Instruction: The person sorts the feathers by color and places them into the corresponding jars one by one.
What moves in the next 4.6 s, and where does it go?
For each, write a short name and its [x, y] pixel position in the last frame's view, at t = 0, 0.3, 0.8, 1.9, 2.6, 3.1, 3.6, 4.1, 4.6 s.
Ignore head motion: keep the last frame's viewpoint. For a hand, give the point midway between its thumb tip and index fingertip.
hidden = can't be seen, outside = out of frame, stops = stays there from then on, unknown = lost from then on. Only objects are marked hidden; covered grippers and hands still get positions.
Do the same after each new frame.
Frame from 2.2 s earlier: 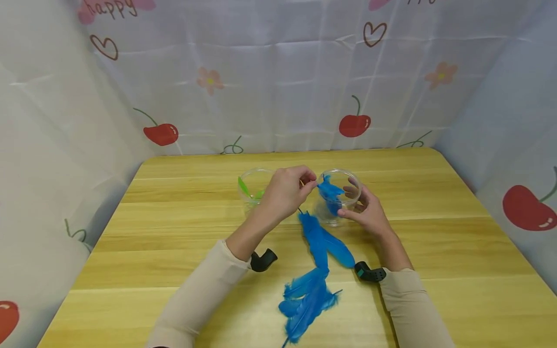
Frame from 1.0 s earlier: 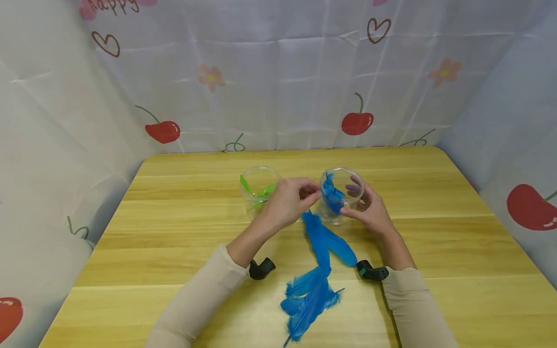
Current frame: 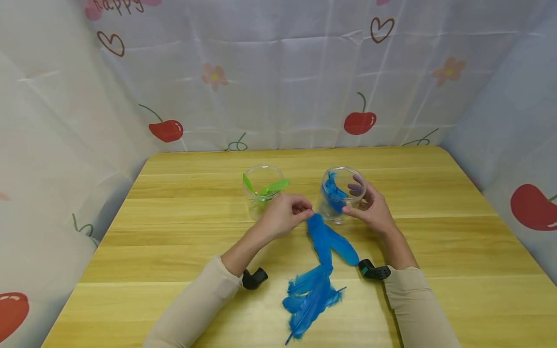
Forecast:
blue feather: [319, 240] [319, 240] [319, 240] [320, 239] [320, 239] [321, 236] [314, 225] [323, 224] [332, 197]
left hand: [315, 212] [312, 215] [310, 223] [312, 230] [314, 234] [316, 230] [314, 226] [320, 223] [327, 198]

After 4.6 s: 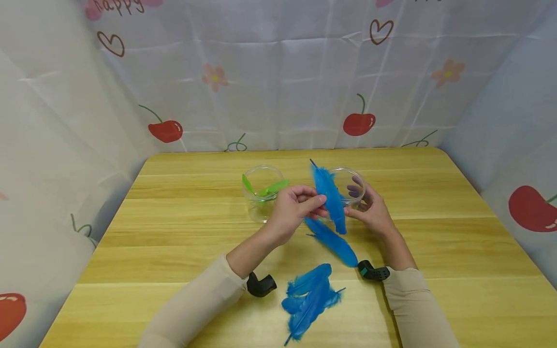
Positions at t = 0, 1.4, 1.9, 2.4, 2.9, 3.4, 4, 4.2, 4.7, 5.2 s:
blue feather: [332, 198] [343, 187] stops
left hand: [327, 198] [341, 176] [335, 175] [324, 184] [318, 196] [314, 210] [309, 212] [310, 214] [309, 211] [306, 209]

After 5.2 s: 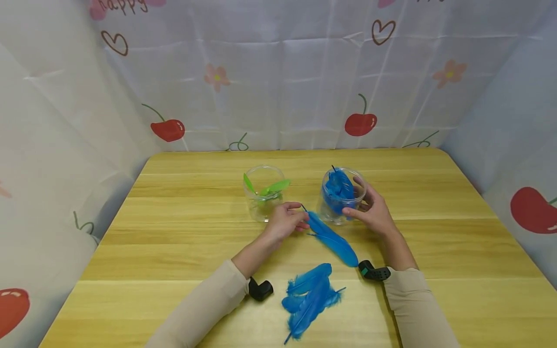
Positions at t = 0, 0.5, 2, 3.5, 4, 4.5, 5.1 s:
blue feather: [334, 242] [334, 242] [333, 243] [340, 202] [342, 185] stops
left hand: [307, 209] [308, 208] [311, 212] [311, 192] [315, 178] [325, 175] [332, 184]

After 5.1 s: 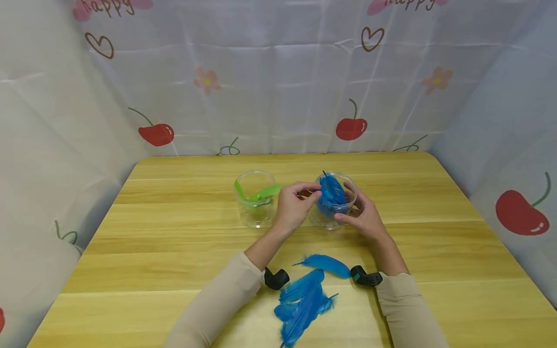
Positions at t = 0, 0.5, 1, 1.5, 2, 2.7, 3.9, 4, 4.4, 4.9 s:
left hand: [324, 189] [320, 193] [315, 199] [311, 212] [311, 228] [310, 248] [304, 268] [303, 268] [304, 265] [302, 258]

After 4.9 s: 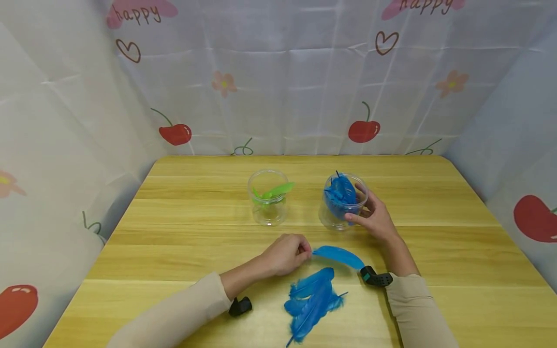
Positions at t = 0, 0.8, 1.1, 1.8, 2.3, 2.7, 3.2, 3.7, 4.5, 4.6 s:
blue feather: [339, 254] [349, 216] [354, 195] [346, 186] [347, 187] [347, 190] [345, 191] stops
left hand: [313, 256] [318, 222] [325, 204] [329, 193] [334, 194] [340, 195] [336, 193] [332, 198] [314, 226] [312, 230]

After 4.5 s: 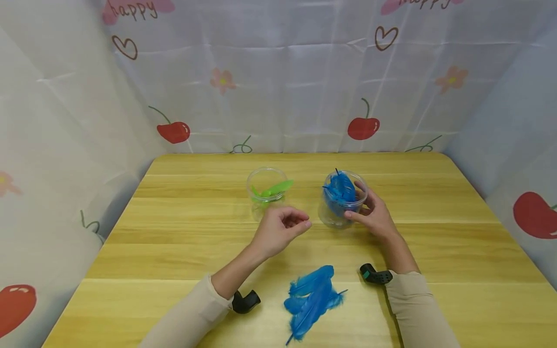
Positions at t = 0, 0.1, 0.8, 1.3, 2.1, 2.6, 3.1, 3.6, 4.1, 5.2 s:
blue feather: [312, 280] [312, 280] [312, 280] [312, 280] [313, 278] [309, 274] [311, 265] [316, 249] [338, 224] [347, 193]
left hand: [313, 223] [311, 227] [309, 247] [307, 265] [307, 282] [303, 282] [305, 273] [311, 259] [335, 233] [345, 197]

